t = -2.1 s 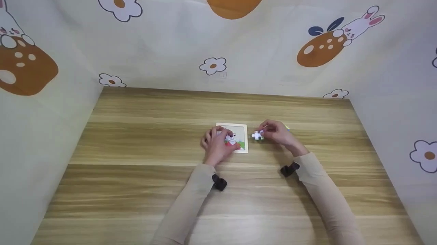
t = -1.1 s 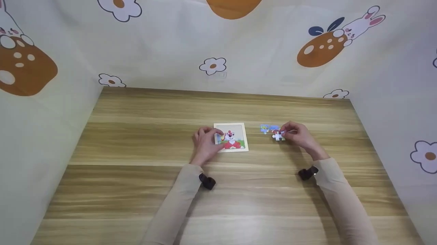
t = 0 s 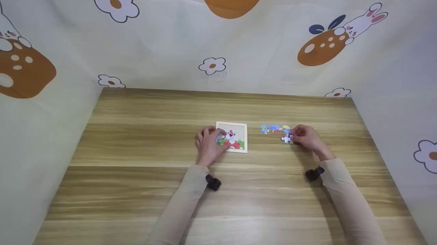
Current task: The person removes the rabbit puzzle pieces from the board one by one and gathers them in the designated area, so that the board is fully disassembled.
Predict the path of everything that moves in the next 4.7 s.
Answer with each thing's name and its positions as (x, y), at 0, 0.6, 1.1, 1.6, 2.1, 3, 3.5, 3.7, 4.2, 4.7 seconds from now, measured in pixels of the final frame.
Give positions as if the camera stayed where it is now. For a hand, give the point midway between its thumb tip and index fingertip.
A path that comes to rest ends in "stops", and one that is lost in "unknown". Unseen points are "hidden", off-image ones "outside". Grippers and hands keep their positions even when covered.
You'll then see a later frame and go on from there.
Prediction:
rabbit face puzzle piece: (231, 135) (231, 135) (231, 135) (231, 135) (231, 135) (231, 135) (232, 135) (232, 135) (238, 135) (248, 135)
right hand: (289, 138) (289, 138) (280, 134) (260, 133) (242, 134) (232, 137) (234, 135) (234, 134) (238, 135) (249, 133)

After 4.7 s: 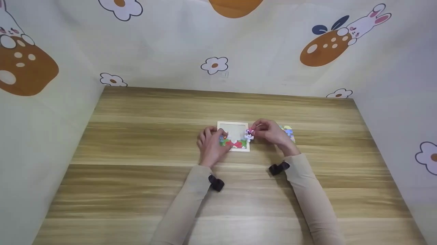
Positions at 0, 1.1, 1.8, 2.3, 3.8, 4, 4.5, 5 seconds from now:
rabbit face puzzle piece: (249, 135) (274, 135) (280, 137) stops
right hand: (250, 133) (275, 134) (281, 136) (280, 137) (274, 136) (268, 136) (250, 135) (235, 134)

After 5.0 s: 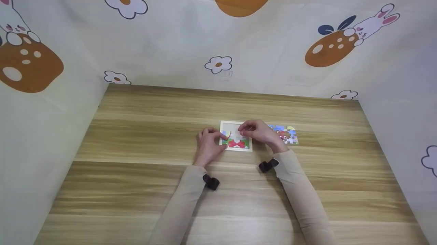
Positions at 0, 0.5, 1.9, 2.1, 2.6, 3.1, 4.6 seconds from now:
blue and yellow puzzle piece: (226, 134) (226, 134) (228, 133) (229, 134) (235, 134) (244, 133) (271, 137)
right hand: (238, 134) (229, 134) (230, 133) (231, 133) (236, 133) (247, 132) (272, 136)

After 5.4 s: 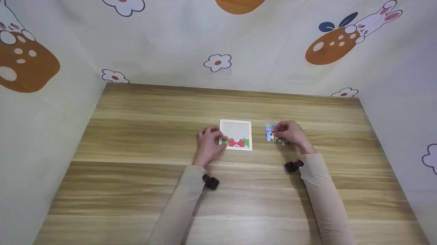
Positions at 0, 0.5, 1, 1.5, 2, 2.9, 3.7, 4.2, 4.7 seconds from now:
green and red corner puzzle piece: (244, 143) (244, 143) (244, 143) (244, 143) (244, 143) (245, 142) (246, 142) (253, 141) (264, 143)
left hand: (223, 145) (224, 145) (224, 145) (232, 142) stops
right hand: (272, 136) (272, 136) (271, 136) (261, 136) (246, 139) (243, 144) (245, 140) (253, 137) (264, 139)

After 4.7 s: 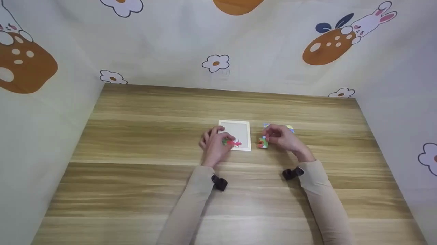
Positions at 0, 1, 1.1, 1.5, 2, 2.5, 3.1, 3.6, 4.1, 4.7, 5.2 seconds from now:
green and red corner puzzle piece: (262, 143) (285, 146) (288, 146) (295, 147) stops
left hand: (231, 145) (231, 145) (232, 145) (231, 144) (231, 145) (231, 145) (231, 145) (231, 143) (222, 142) stops
right hand: (262, 139) (286, 143) (288, 143) (294, 144) (293, 144) (296, 149) (296, 149) (287, 144) (269, 141) (247, 141) (237, 143)

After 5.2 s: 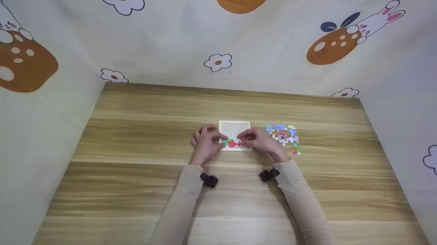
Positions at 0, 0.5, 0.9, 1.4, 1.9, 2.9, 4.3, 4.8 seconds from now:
red and white puzzle piece: (235, 144) (235, 143) (236, 145) (239, 144) (248, 142) (274, 144) (285, 150) (284, 150)
right hand: (239, 143) (238, 144) (239, 143) (242, 143) (252, 141) (276, 142) (287, 147) (286, 147)

